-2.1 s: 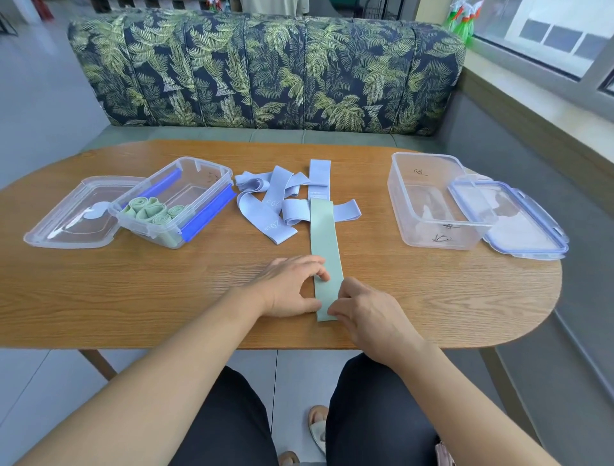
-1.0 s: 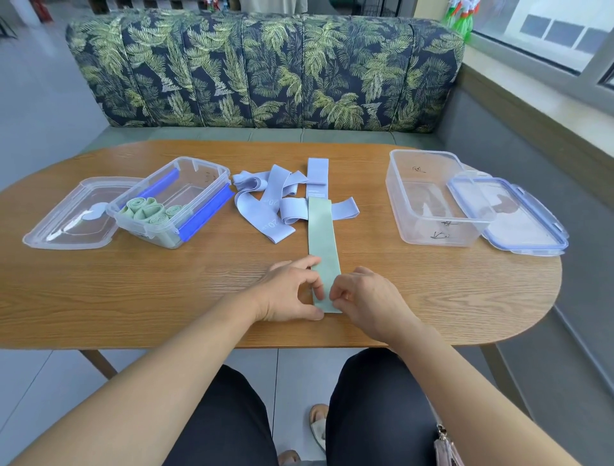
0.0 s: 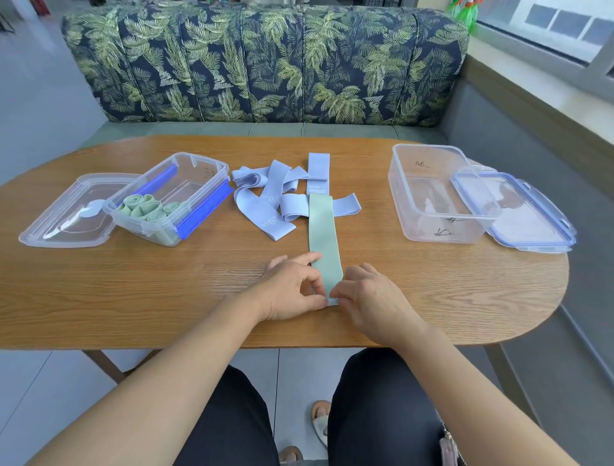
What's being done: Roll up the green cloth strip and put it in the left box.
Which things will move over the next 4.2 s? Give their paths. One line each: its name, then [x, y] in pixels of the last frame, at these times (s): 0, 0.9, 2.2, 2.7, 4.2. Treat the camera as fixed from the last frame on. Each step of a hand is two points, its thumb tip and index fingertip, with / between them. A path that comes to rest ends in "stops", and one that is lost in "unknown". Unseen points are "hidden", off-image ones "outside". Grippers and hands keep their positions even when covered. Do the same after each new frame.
left hand: [326, 299]/[321, 297] [330, 290]/[328, 288] [317, 263]/[314, 257] [324, 273]/[323, 254] [325, 268]/[326, 263]
right hand: [340, 295]/[331, 298] [342, 286]/[338, 285] [347, 283]/[335, 276] [347, 280]/[336, 280] [353, 283]/[342, 274]

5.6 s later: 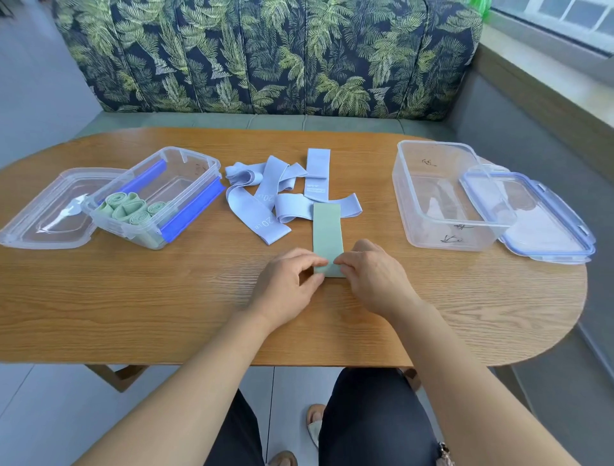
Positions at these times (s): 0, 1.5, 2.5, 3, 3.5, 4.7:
green cloth strip: [328, 241] [329, 285] [329, 282] [327, 284] [326, 276] [328, 268]
left hand: [322, 274]/[327, 261] [323, 312]/[324, 295] [315, 305]/[319, 297] [321, 311]/[319, 307] [322, 292]/[318, 302] [320, 294]/[320, 272]
right hand: [342, 259]/[333, 256] [348, 310]/[346, 301] [355, 307]/[348, 296] [354, 310]/[354, 276] [347, 289]/[346, 303] [346, 283]/[335, 276]

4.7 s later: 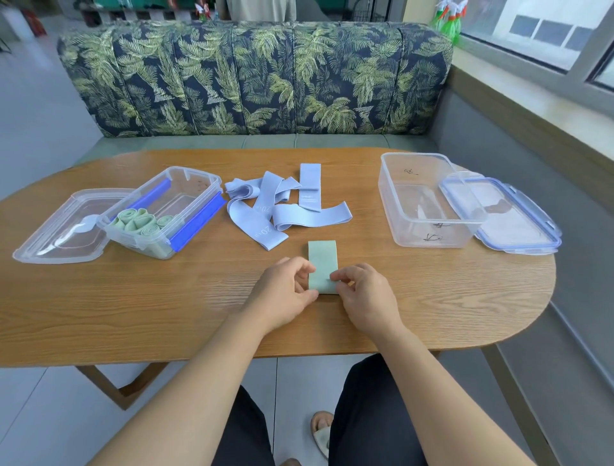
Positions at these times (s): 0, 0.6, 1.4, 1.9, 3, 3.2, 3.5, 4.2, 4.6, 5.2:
green cloth strip: [323, 268] [323, 262] [320, 254] [320, 249] [314, 248] [308, 249] [296, 249] [288, 284] [286, 282] [257, 271]
left hand: [317, 292]/[317, 271] [317, 278]/[314, 261] [318, 269]/[317, 251] [311, 251]/[312, 239] [319, 255]/[315, 241] [319, 260]/[307, 237] [308, 255]/[296, 234] [302, 294]/[298, 278] [306, 293]/[296, 274] [277, 278]/[274, 261]
right hand: [340, 280]/[330, 275] [337, 271]/[333, 265] [334, 252]/[337, 260] [331, 247]/[334, 248] [325, 246]/[322, 231] [321, 244]/[314, 234] [312, 250]/[298, 245] [294, 276]/[295, 278] [292, 275]/[289, 278] [257, 266]/[265, 262]

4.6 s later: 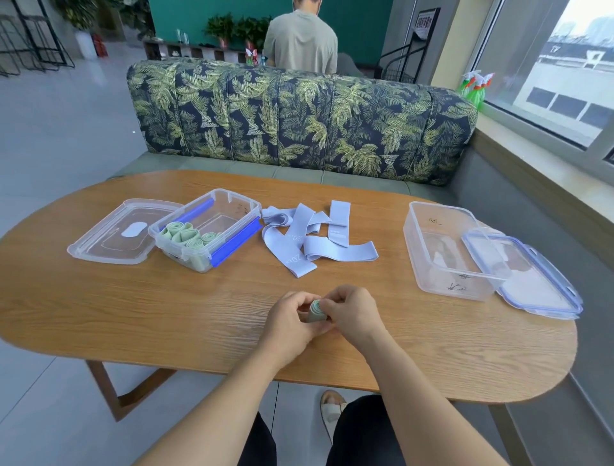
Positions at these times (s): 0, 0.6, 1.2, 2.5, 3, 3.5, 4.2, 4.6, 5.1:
green cloth strip: [316, 310] [286, 293] [216, 254] [194, 219] [191, 221] [193, 225] [197, 224] stops
left hand: [334, 324]/[326, 303] [311, 305]/[311, 288] [244, 270]/[241, 256] [207, 228]/[186, 220] [207, 227]/[187, 218] [207, 229]/[194, 222] [196, 221]/[196, 225] [195, 221]/[197, 224] [202, 220]/[201, 220]
right hand: [322, 304]/[320, 306] [295, 291]/[304, 288] [241, 258]/[242, 247] [203, 231]/[204, 226] [197, 236]/[208, 227] [196, 235]/[211, 232] [211, 230]/[211, 232] [211, 229]/[210, 232] [210, 225]/[209, 231]

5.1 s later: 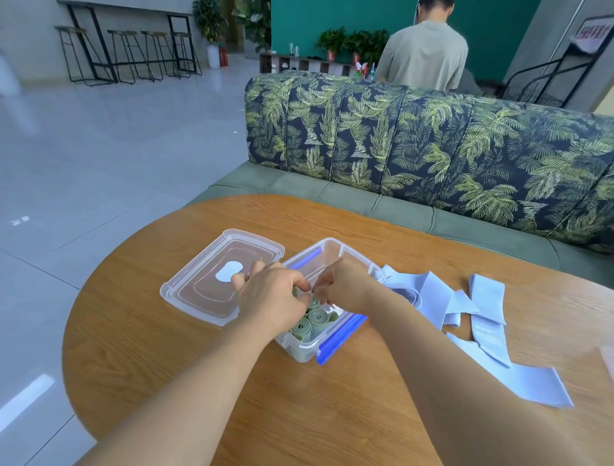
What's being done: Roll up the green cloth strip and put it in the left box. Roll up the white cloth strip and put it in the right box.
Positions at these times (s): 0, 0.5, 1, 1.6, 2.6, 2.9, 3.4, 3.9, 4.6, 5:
green cloth strip: [312, 302] [299, 302] stops
bluish-white cloth strip: [518, 380] [518, 380] [518, 380] [518, 380] [528, 417] outside outside [527, 451] outside outside
left hand: [313, 287]/[310, 286] [303, 259]/[308, 265] [389, 333]/[389, 338] [459, 447]/[431, 374] [469, 443]/[464, 429] outside outside outside outside outside
right hand: [319, 291]/[315, 298] [326, 272]/[322, 281] [450, 327]/[441, 338] [582, 461]/outside [575, 462]/[568, 448] outside [552, 419]/[520, 428] [540, 374]/[542, 354] outside outside

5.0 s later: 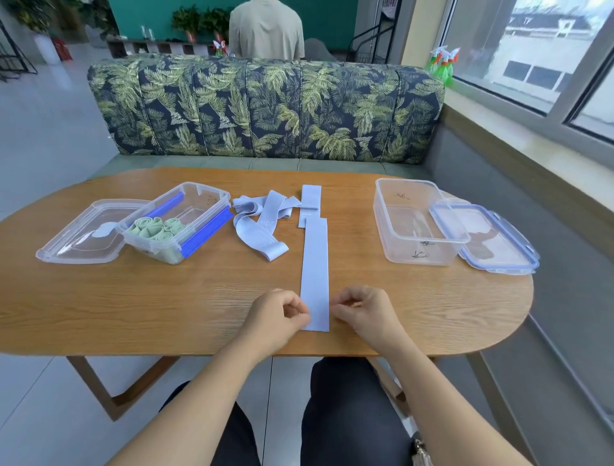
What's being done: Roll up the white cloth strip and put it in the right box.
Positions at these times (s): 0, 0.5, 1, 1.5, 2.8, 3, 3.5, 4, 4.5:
left hand: [306, 316]/[307, 316] [311, 334]/[309, 325] [309, 321]/[309, 326] [311, 324]/[307, 330] [309, 337]/[311, 338] [309, 336]/[313, 338] [309, 333]/[313, 335] [312, 319]/[312, 324] [315, 314]/[313, 322]
right hand: [334, 309]/[331, 306] [320, 330]/[318, 325] [320, 320]/[318, 325] [322, 326]/[328, 334] [323, 331]/[339, 329] [325, 331]/[335, 330] [326, 336]/[327, 329] [328, 333]/[330, 334] [327, 325]/[333, 332]

